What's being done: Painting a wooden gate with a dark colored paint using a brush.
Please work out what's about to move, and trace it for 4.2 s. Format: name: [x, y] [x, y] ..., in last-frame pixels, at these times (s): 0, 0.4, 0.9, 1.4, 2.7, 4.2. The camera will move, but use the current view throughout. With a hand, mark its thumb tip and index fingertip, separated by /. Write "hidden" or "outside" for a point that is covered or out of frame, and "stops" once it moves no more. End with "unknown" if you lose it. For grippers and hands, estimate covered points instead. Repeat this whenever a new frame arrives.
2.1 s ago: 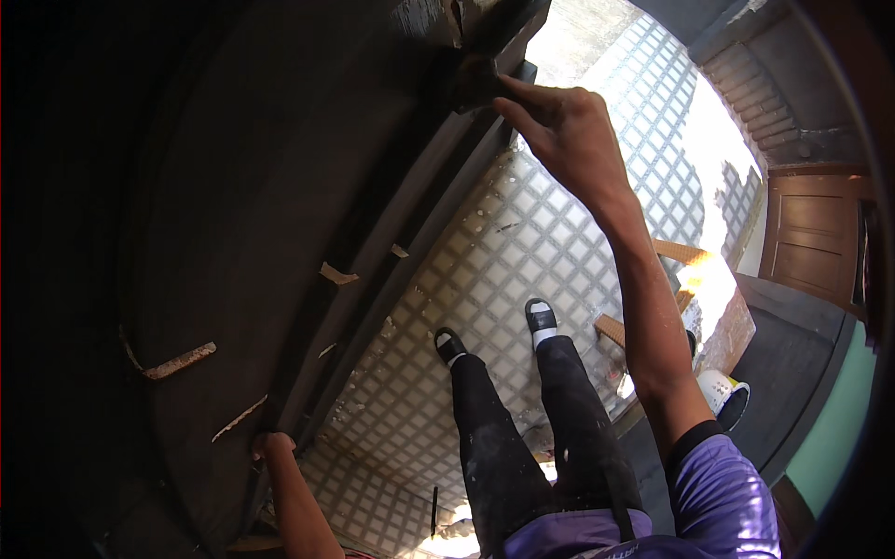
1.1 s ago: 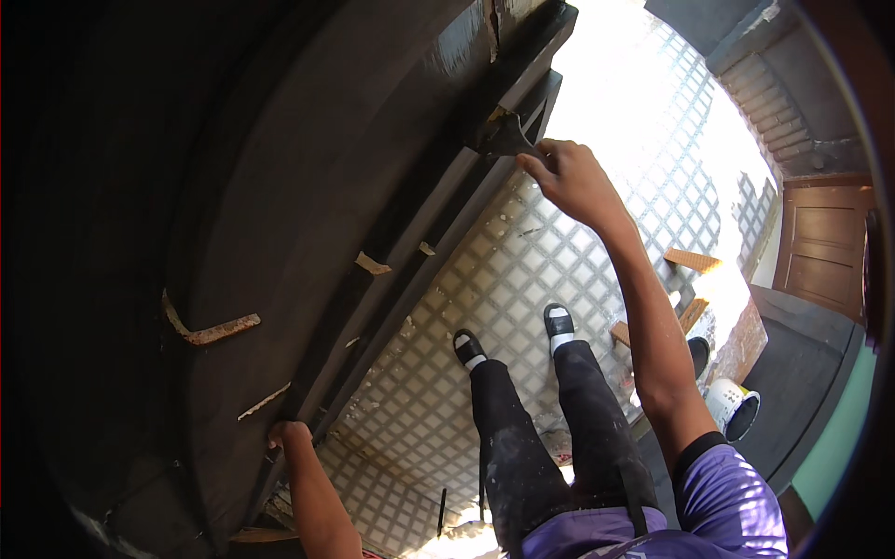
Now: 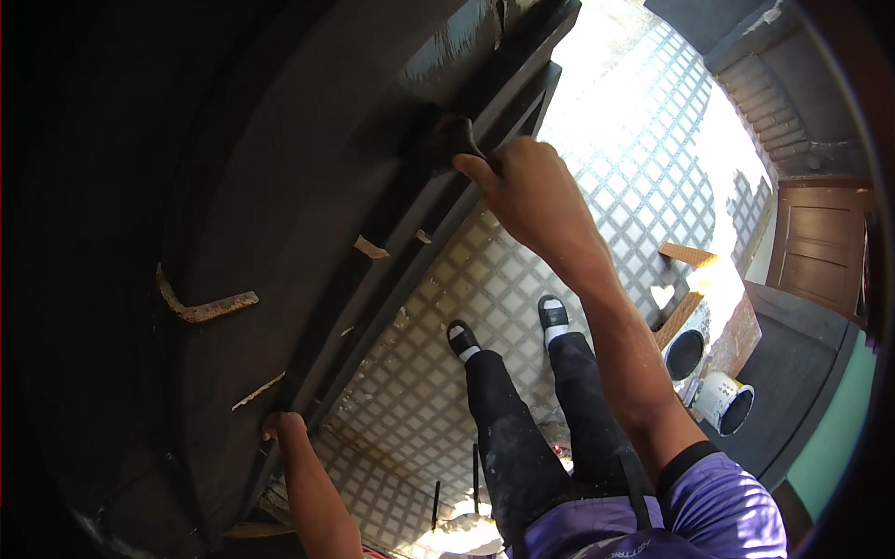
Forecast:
wide paintbrush with red-tipped handle: [470, 145] [479, 175] [454, 179] [419, 182] [507, 121] [469, 182]
left hand: [277, 422]/[290, 413] [276, 424]/[290, 413] [273, 432]/[289, 424] [277, 432]/[293, 417] [254, 436]/[265, 436] [270, 431]/[282, 435]
right hand: [473, 160]/[506, 198] [473, 184]/[498, 210] [456, 185]/[484, 228] [435, 200]/[469, 255] [505, 116]/[544, 152] [491, 185]/[489, 176]

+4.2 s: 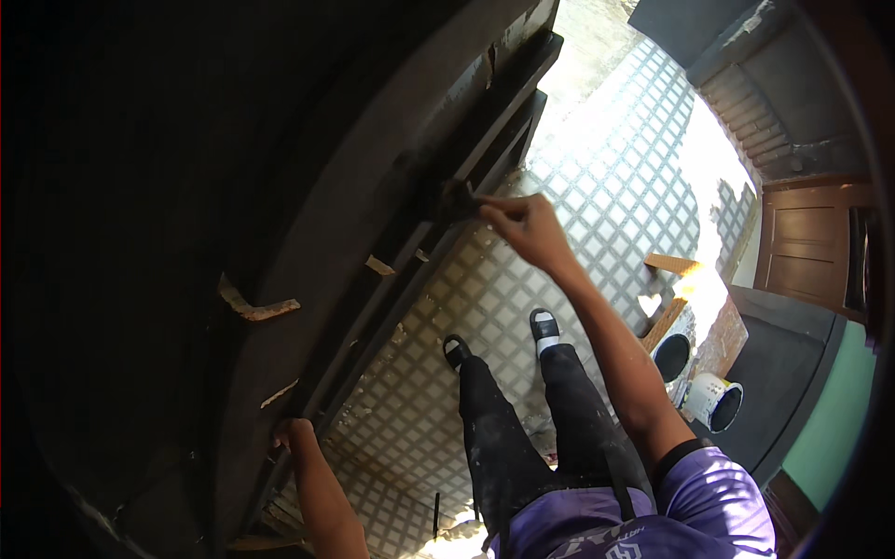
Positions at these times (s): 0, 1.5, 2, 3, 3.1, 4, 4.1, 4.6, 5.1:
wide paintbrush with red-tipped handle: [470, 205] [594, 95] [510, 363] [509, 355] [512, 344] [477, 372] [491, 367] [550, 92] [448, 293]
left hand: [276, 439]/[288, 443] [275, 432]/[286, 433] [272, 428]/[280, 428] [292, 430]/[283, 441] [292, 432]/[281, 442] [301, 436]/[288, 436] [304, 433]/[291, 433] [302, 441]/[290, 436] [265, 442]/[270, 437]
right hand: [489, 208]/[487, 200] [590, 114]/[593, 109] [530, 358]/[521, 346] [519, 361]/[528, 355] [523, 349]/[532, 345] [494, 373]/[482, 361] [505, 367]/[499, 358] [551, 117]/[550, 101] [480, 301]/[464, 283]

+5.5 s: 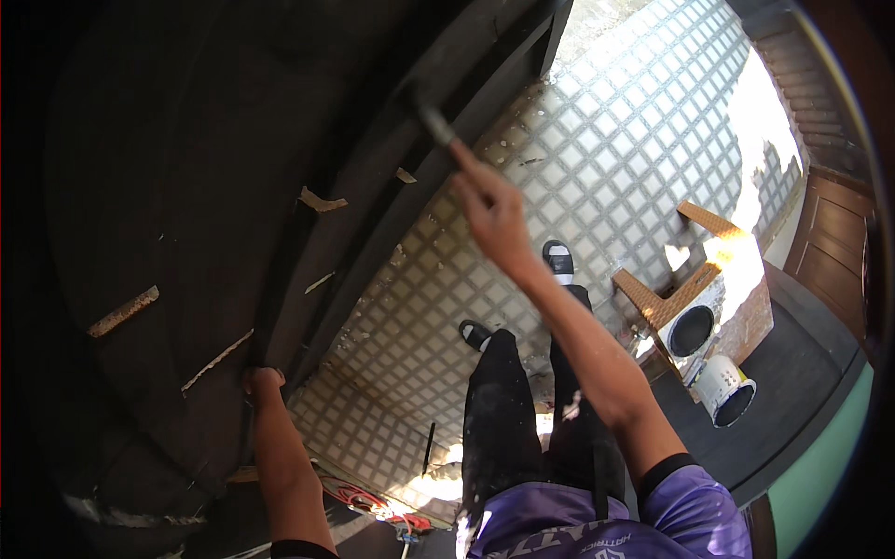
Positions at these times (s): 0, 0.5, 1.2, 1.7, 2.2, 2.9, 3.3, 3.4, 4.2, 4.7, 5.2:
wide paintbrush with red-tipped handle: [443, 133] [659, 54] [613, 383] [595, 450] [660, 370] [598, 430] [661, 385] [688, 363] [689, 343] [706, 341] [711, 348]
left hand: [245, 381]/[254, 377] [246, 377]/[255, 375] [264, 357]/[276, 362] [370, 380]/[382, 376] [430, 291]/[423, 286] [544, 142]/[539, 134] [629, 279]/[639, 274] [640, 294]/[644, 285] [671, 297]/[665, 290] [666, 295]/[663, 293] [661, 296]/[658, 294]
right hand: [465, 187]/[463, 151] [635, 75]/[606, 71] [605, 405]/[611, 392] [590, 449]/[584, 452] [659, 380]/[662, 382] [603, 430]/[597, 437] [654, 388]/[658, 391] [677, 366]/[683, 370] [681, 341]/[687, 344] [704, 345]/[705, 348] [711, 351]/[709, 353]

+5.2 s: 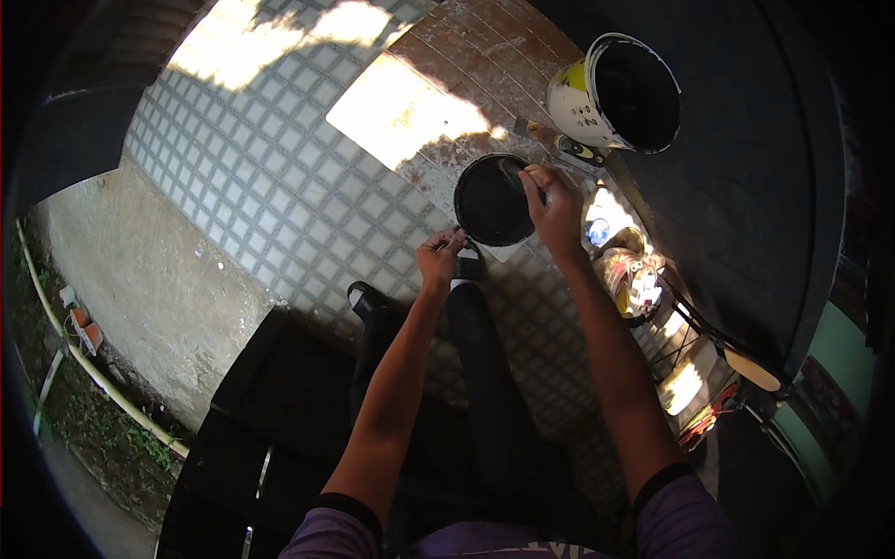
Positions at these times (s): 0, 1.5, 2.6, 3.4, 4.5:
wide paintbrush with red-tipped handle: [523, 177] [578, 283] [407, 455] outside hidden
left hand: [462, 231]/[463, 229] [340, 365]/[330, 355] [594, 426]/[596, 419] [561, 467]/[563, 463] [558, 536]/[560, 533]
right hand: [528, 178]/[532, 180] [590, 288]/[594, 286] [458, 450]/[435, 436] outside unknown

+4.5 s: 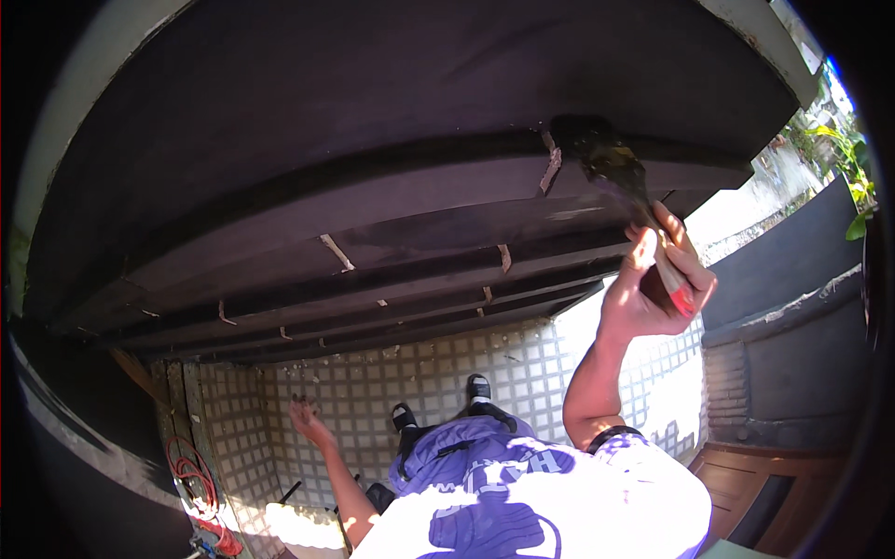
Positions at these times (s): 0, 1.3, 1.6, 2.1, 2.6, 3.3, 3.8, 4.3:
wide paintbrush with red-tipped handle: [636, 203] [553, 184] [575, 190] [595, 198] [402, 204] [386, 217] [362, 227] [371, 219]
left hand: [304, 405]/[291, 399] [215, 263]/[201, 227] [216, 263]/[206, 217] [211, 261]/[203, 216] [212, 256]/[207, 212] [220, 252]/[216, 208] stops
right hand: [637, 226]/[667, 248] [552, 209]/[578, 224] [562, 209]/[586, 210] [562, 208]/[588, 219] [371, 208]/[396, 232] [372, 213]/[387, 238] [374, 221]/[389, 248] [370, 209]/[389, 233]

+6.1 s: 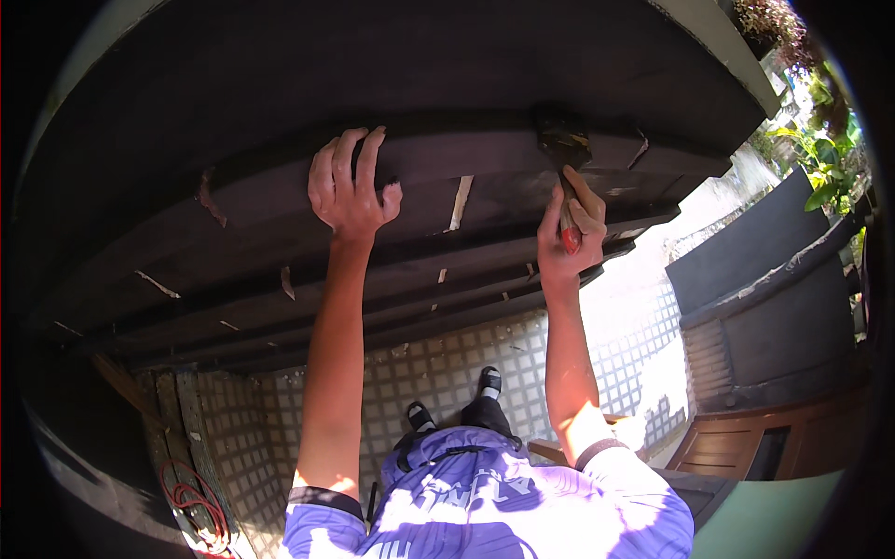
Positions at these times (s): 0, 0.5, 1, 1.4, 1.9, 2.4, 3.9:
wide paintbrush with red-tipped handle: [568, 175] [570, 170] [575, 164] [550, 165] [640, 166] [637, 164] [419, 167]
left hand: [392, 175]/[380, 130] [391, 176]/[379, 130] [394, 177]/[374, 132] [394, 175]/[358, 136] [403, 170]/[356, 138] [413, 162]/[355, 136] [305, 392]/[301, 375]
right hand: [554, 187]/[575, 203] [556, 179]/[578, 194] [564, 174]/[589, 192] [533, 184]/[566, 182] [648, 181]/[648, 185] [651, 178]/[646, 169] [396, 162]/[401, 174]

